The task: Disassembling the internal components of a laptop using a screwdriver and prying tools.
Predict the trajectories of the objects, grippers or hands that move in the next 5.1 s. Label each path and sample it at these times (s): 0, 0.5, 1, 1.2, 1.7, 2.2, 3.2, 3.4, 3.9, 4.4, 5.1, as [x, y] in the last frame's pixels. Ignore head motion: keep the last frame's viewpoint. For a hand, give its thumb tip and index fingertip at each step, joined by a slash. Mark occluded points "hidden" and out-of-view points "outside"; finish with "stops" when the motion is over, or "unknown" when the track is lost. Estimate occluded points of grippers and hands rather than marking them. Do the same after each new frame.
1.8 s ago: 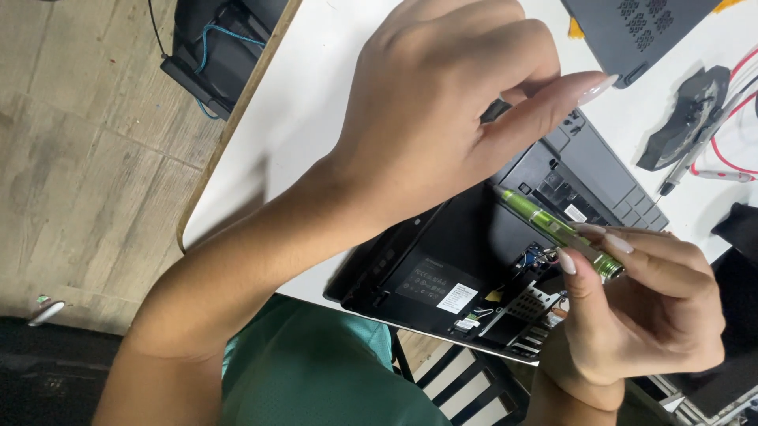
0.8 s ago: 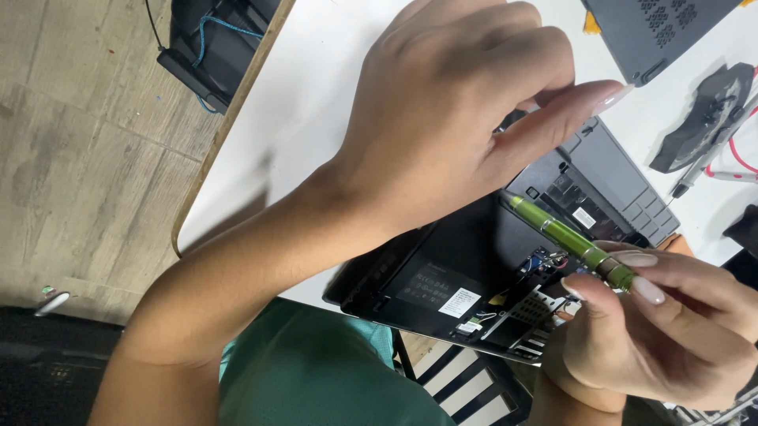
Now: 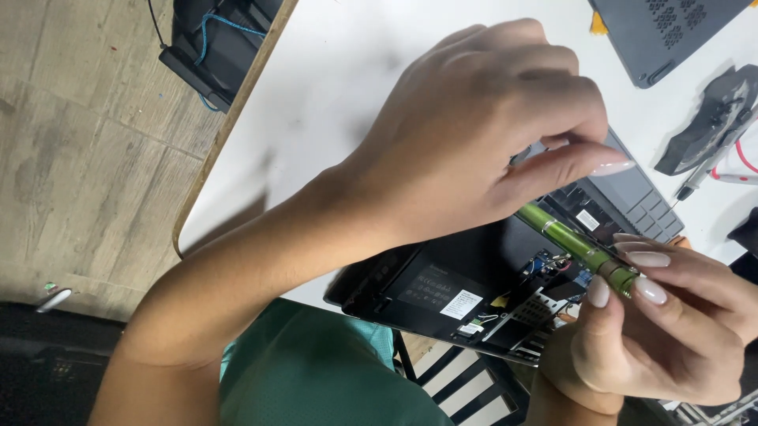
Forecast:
left hand: [628, 159]/[559, 157] [611, 130]/[551, 135] [611, 127]/[546, 136] [610, 128]/[546, 137] [606, 125]/[542, 133] [607, 123]/[541, 136] [611, 120]/[548, 132] [608, 117]/[549, 131] [611, 118]/[554, 131] [609, 119]/[549, 133] [607, 120]/[546, 129]
right hand: [607, 280]/[646, 287] [592, 279]/[660, 308] [583, 274]/[672, 298] [592, 276]/[658, 304] [598, 267]/[685, 301] [575, 288]/[652, 303] [609, 282]/[648, 296] [581, 289]/[637, 295] [583, 290]/[647, 296] [589, 279]/[650, 293] [599, 276]/[662, 292]

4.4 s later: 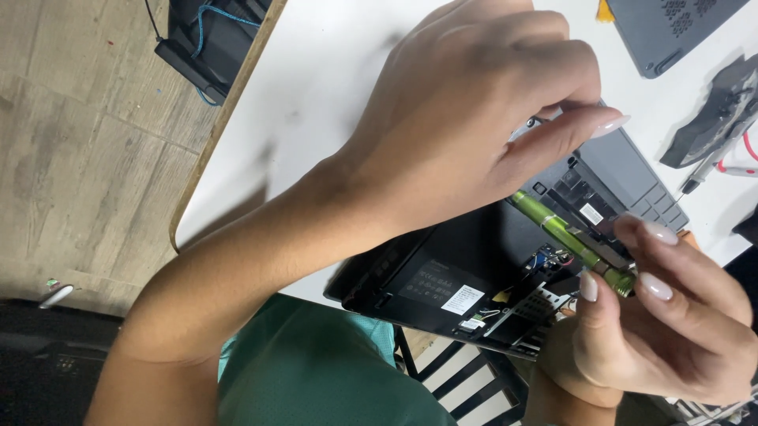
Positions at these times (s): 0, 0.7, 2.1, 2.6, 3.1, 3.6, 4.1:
green precision screwdriver: [568, 239] [576, 235] [594, 274] [585, 231] [636, 280] [624, 305] [554, 286]
metal tweezers: hidden hidden [367, 167] [490, 218] [469, 219] [545, 235] [568, 191]
left hand: [619, 107]/[555, 123] [617, 108]/[552, 119] [340, 198]/[353, 175] [505, 231]/[520, 219] [500, 226]/[520, 213] [540, 231]/[542, 222] [550, 206]/[577, 193]
right hand: [594, 274]/[657, 288] [604, 271]/[670, 287] [617, 275]/[681, 280] [594, 235]/[655, 255] [656, 297]/[730, 320] [636, 320]/[708, 343] [578, 299]/[627, 306]

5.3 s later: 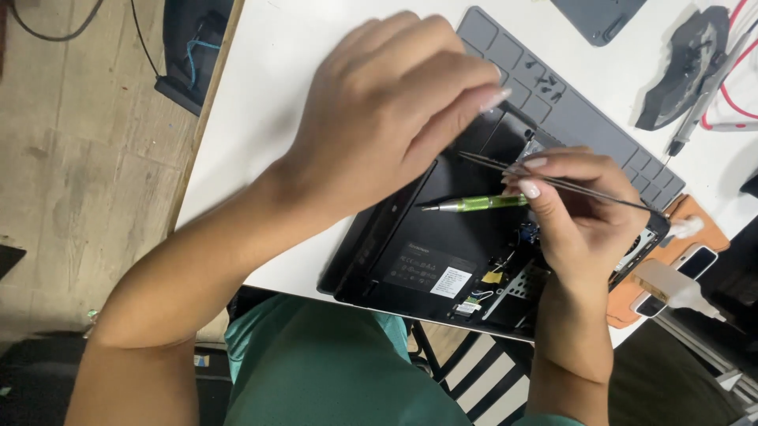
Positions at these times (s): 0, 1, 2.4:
metal tweezers: [559, 183] [562, 193] [559, 201]
left hand: [496, 83]/[482, 88] [469, 38]/[430, 72] [470, 40]/[427, 76]
right hand: [525, 176]/[537, 167] [507, 181]/[518, 175] [528, 197]/[549, 176]

